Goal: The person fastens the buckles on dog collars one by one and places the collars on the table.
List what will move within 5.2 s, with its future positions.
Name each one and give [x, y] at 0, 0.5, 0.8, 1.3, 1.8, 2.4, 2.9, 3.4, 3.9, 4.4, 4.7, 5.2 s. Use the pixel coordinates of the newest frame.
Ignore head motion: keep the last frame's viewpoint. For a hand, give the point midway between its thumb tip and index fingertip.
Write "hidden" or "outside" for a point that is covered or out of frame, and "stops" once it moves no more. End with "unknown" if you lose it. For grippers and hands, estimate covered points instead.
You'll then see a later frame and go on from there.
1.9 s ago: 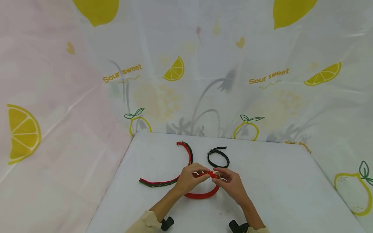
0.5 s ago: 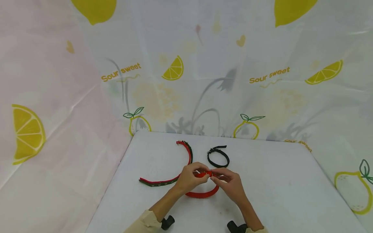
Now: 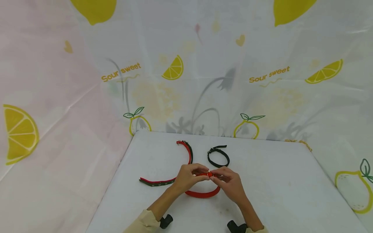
right hand: [208, 176] [209, 176] [212, 175] [212, 174] [211, 176] [211, 175] [210, 176] [211, 176] [212, 176] [213, 176] [214, 176] [221, 173]

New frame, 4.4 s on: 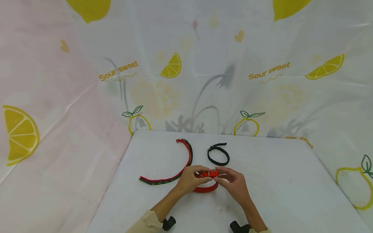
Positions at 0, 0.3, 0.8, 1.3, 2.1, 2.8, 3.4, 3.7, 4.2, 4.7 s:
left hand: [209, 176] [209, 176] [206, 174] [206, 177] [202, 178] stops
right hand: [213, 174] [214, 174] [220, 172] [213, 176] [217, 174] [216, 175] [212, 177] [213, 177] [209, 182] [210, 183]

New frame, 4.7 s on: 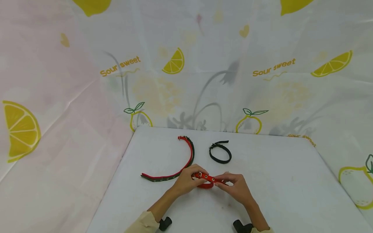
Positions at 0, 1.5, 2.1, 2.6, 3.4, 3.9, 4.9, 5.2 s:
red dog collar: [206, 180] [207, 178] [208, 179] [208, 181] [208, 182] [209, 183] [213, 182] [216, 180]
left hand: [205, 177] [202, 166] [202, 168] [204, 175] [205, 176] [205, 178] [203, 170] [204, 173]
right hand: [212, 181] [205, 172] [206, 174] [208, 174] [207, 177] [206, 180] [218, 169] [218, 169]

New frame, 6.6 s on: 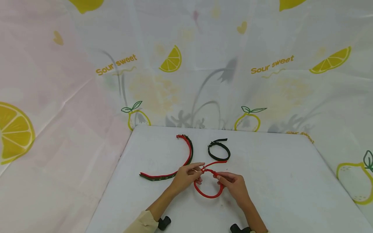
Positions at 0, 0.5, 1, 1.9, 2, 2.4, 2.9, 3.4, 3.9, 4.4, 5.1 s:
red dog collar: [209, 182] [212, 185] [211, 185] [215, 182] [218, 181] [232, 168] [245, 154] stops
left hand: [200, 169] [201, 175] [202, 174] [201, 175] [200, 176] [200, 177] [201, 180] [199, 180] [200, 181] [199, 183] [195, 180]
right hand: [214, 175] [215, 176] [216, 177] [220, 176] [223, 175] [238, 162] [250, 150] [250, 152] [251, 152] [251, 152] [250, 145]

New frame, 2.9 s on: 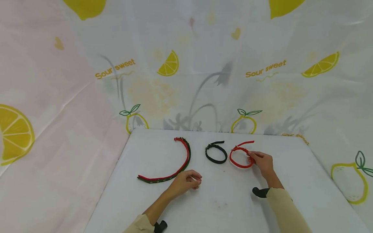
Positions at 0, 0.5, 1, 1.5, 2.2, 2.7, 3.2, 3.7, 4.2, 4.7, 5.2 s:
dark green dog collar: [176, 176] [176, 176] [176, 176] [176, 176] [176, 176] [176, 176] [179, 175] [187, 184] [194, 182] [211, 182] [213, 185]
left hand: [198, 181] [196, 182] [197, 183] [197, 184] [192, 181] [180, 172] [180, 173] [189, 183] [197, 180] [206, 189] [204, 197]
right hand: [247, 152] [247, 153] [247, 154] [248, 154] [246, 147] [246, 146] [246, 148] [234, 155] [212, 167] [216, 160] [220, 164]

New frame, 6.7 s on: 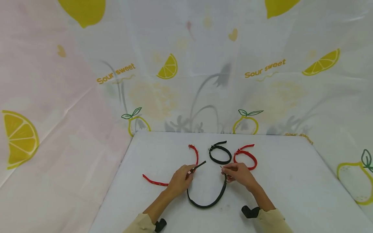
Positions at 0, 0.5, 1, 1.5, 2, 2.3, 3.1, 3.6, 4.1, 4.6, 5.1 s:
dark green dog collar: [207, 188] [205, 187] [203, 186] [201, 186] [202, 187] [201, 187] [198, 191] [197, 190] [197, 190] [197, 189] [196, 185]
left hand: [192, 171] [195, 172] [196, 174] [196, 173] [198, 176] [199, 176] [205, 175] [202, 174] [203, 175] [201, 175] [197, 175]
right hand: [220, 170] [219, 168] [215, 169] [213, 171] [213, 172] [212, 172] [206, 176] [206, 178] [204, 173] [208, 172] [212, 173]

